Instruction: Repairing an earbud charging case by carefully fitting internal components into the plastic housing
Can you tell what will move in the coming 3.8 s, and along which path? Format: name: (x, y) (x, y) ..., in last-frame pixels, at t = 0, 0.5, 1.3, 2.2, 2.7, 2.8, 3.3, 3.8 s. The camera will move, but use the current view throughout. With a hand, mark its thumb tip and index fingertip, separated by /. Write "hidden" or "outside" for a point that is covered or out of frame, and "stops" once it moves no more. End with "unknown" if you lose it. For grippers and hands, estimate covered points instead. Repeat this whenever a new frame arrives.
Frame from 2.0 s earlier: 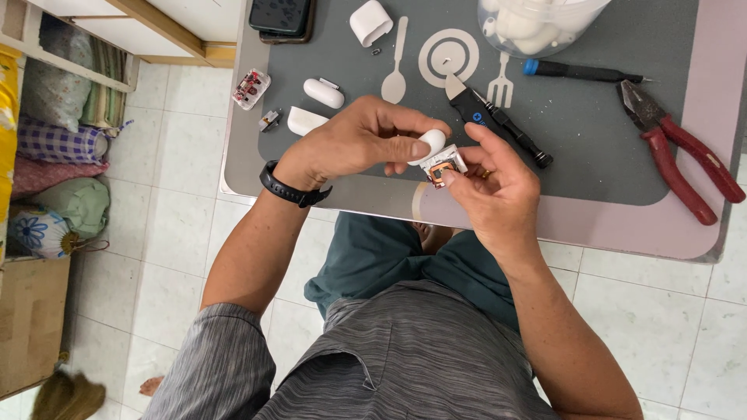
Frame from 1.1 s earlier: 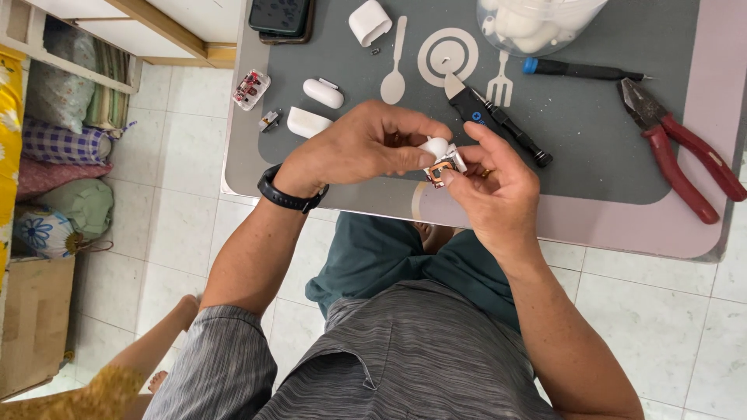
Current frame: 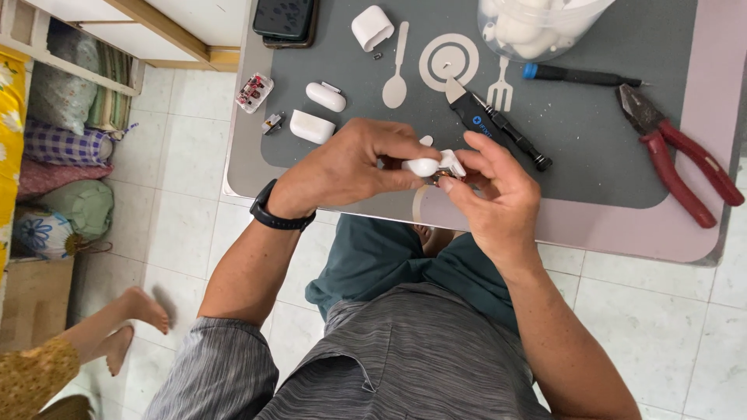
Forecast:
white oval case lid: (423, 167) (392, 191) (380, 142) (369, 146) (370, 157) (382, 172) (454, 168) (460, 169)
case inner assembly with copper coil: (448, 168) (425, 179) (472, 140) (550, 135) (568, 124) stops
left hand: (419, 181)/(441, 159) (401, 206)/(406, 188) (389, 159)/(386, 137) (371, 155)/(370, 137) (376, 165)/(364, 140) (389, 184)/(372, 152) (394, 151)/(394, 153) (388, 154)/(401, 142)
right hand: (443, 184)/(470, 135) (435, 185)/(438, 183) (469, 149)/(491, 130) (557, 135)/(568, 110) (604, 141)/(600, 130) (479, 189)/(483, 170) (459, 164)/(460, 155) (464, 166)/(467, 157)

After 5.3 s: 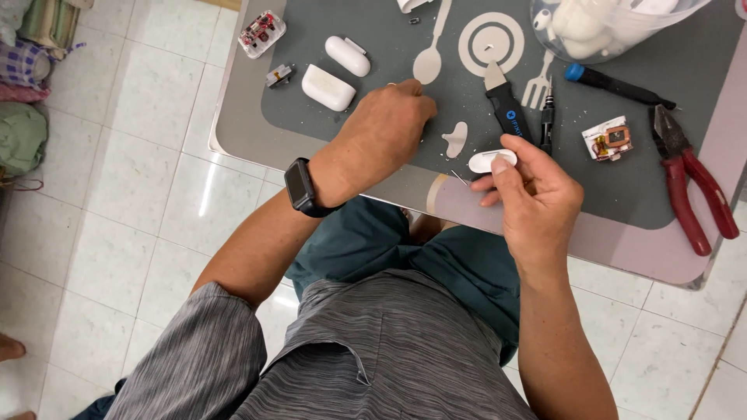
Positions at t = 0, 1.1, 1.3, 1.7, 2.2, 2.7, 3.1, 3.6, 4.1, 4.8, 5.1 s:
white oval case lid: (491, 161) (472, 149) stops
small metal hinge piece: hidden hidden hidden (461, 121) (474, 137) (473, 137) (472, 137) (471, 136) (470, 135) (471, 138) hidden
left hand: (408, 115)/(416, 125) (462, 128)/(479, 109) (457, 118)/(476, 95) (456, 124)/(470, 105) (465, 139)/(481, 119) (469, 150)/(470, 120) (467, 146)/(465, 108) (463, 139)/(462, 107) (462, 138)/(466, 120) (459, 143)/(467, 142) (460, 144)/(466, 141)
right hand: (499, 162)/(504, 140) (480, 143)/(485, 127) (480, 141)/(485, 126) (479, 144)/(483, 127) (478, 144)/(483, 128) (480, 147)/(485, 129) (479, 146)/(483, 130) (478, 141)/(482, 127) (486, 143)/(482, 128) stops

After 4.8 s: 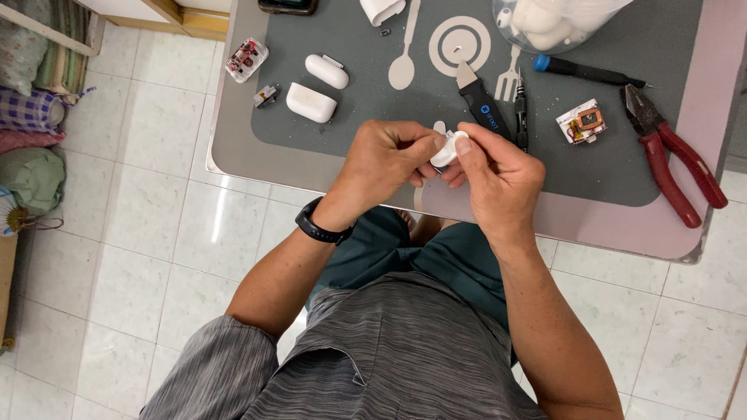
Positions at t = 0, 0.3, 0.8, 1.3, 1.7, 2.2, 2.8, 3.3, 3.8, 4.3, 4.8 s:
white oval case lid: (448, 149) (450, 149) (449, 152) (447, 154) (451, 159) (447, 158) (446, 158) (449, 160) (449, 160) (440, 150) (392, 155)
small metal hinge piece: (448, 135) hidden hidden hidden (445, 144) (449, 145) (446, 144) (446, 147) (445, 146) (433, 137) (390, 144)
left hand: (437, 141)/(446, 139) (438, 142)/(445, 139) (436, 144)/(446, 140) (431, 148)/(443, 146) (438, 151)/(445, 152) (438, 148)/(443, 150) (437, 151)/(438, 153) (440, 154)/(441, 157) (438, 150)/(441, 157) (426, 141)/(429, 149) (381, 147)/(384, 154)
right hand: (464, 140)/(462, 125) (464, 139)/(463, 125) (464, 140)/(463, 127) (461, 143)/(460, 131) (463, 146)/(462, 134) (463, 147)/(459, 131) (463, 146)/(458, 130) (462, 148)/(463, 135) (465, 145)/(466, 135) (473, 153)/(474, 140) (442, 168)/(442, 181)

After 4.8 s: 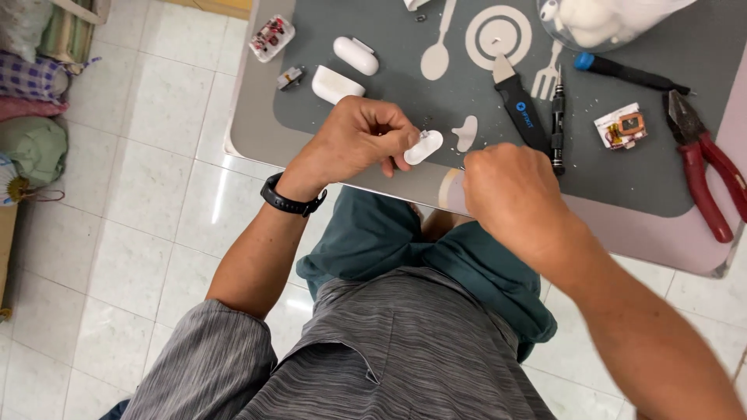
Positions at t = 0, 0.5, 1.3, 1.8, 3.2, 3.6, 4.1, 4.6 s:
white oval case lid: (424, 147) (426, 149) (404, 174) (395, 181) (400, 179) (406, 174) (439, 158) (463, 136)
small metal hinge piece: (423, 135) (422, 136) (398, 159) (388, 166) (397, 163) (404, 159) (436, 143) (463, 125)
thin metal hinge pin: hidden hidden (431, 169) (394, 169) (401, 164) (409, 157) (447, 139) hidden
left hand: (413, 138)/(416, 145) (417, 141)/(418, 146) (393, 159)/(396, 164) (380, 166)/(393, 173) (389, 163)/(398, 171) (396, 157)/(400, 170) (431, 141)/(433, 149) (462, 141)/(463, 118)
right hand: (472, 163)/(470, 176) (486, 152)/(487, 144) (448, 155)/(450, 168) (408, 158)/(408, 168) (418, 148)/(423, 176) (426, 148)/(421, 161) (467, 135)/(455, 131) (489, 125)/(487, 123)

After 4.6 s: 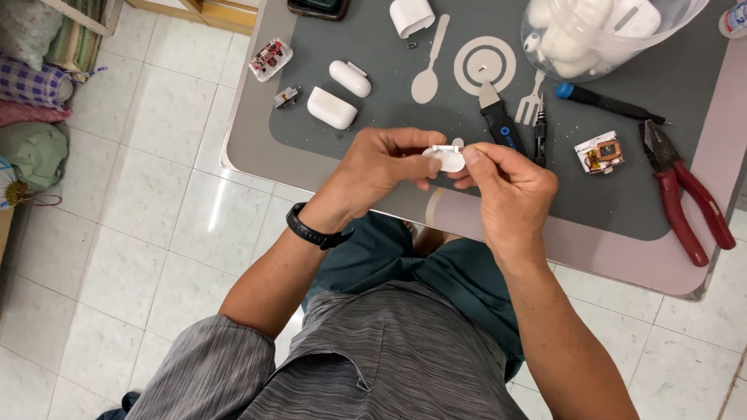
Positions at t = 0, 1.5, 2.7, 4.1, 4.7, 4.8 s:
white oval case lid: (445, 159) (467, 165) (447, 160) (413, 134) (422, 133) (421, 133)
small metal hinge piece: (445, 148) (460, 156) (441, 152) (411, 123) (419, 123) (418, 123)
black iFixit pry tool: (498, 119) (498, 119) (498, 119) (479, 100) (452, 154) (449, 156)
black precision screwdriver: (540, 134) (540, 134) (540, 134) (548, 184) (558, 152) (558, 152)
left hand: (442, 163)/(445, 142) (459, 176)/(457, 136) (438, 167)/(441, 145) (402, 134)/(406, 114) (409, 135)/(410, 118) (409, 136)/(411, 119)
right hand: (469, 150)/(467, 147) (464, 179)/(486, 149) (463, 168)/(467, 145) (495, 131)/(489, 93) (448, 160)/(452, 124) (447, 159)/(448, 125)

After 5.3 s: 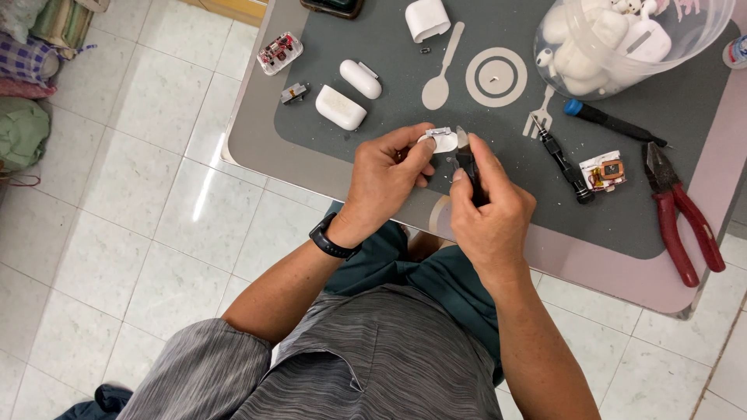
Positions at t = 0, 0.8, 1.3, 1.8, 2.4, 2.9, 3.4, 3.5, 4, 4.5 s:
white oval case lid: (440, 141) (443, 145) (450, 157) (461, 163) (484, 171) (579, 231) (619, 239) (622, 238) (627, 239) (649, 239)
small metal hinge piece: (438, 132) (440, 134) (447, 146) (460, 154) (479, 160) (580, 218) (622, 226) (625, 226) (624, 228) (637, 234)
black iFixit pry tool: (468, 166) (493, 147) (507, 142) stops
left hand: (428, 145)/(430, 126) (433, 147)/(434, 129) (438, 159)/(444, 140) (454, 170)/(456, 139) (480, 168)/(489, 157) (584, 222)/(588, 224) (620, 228)/(623, 230) (623, 227)/(627, 228) (625, 231)/(615, 243) (617, 205)/(655, 154)
right hand: (466, 168)/(470, 135) (489, 146)/(505, 119) (465, 164)/(466, 147) (484, 155)/(477, 146) (495, 171)/(496, 155) (579, 221)/(575, 211) (611, 250)/(623, 222) (617, 246)/(621, 226) (646, 228)/(629, 217) (675, 230)/(660, 215)

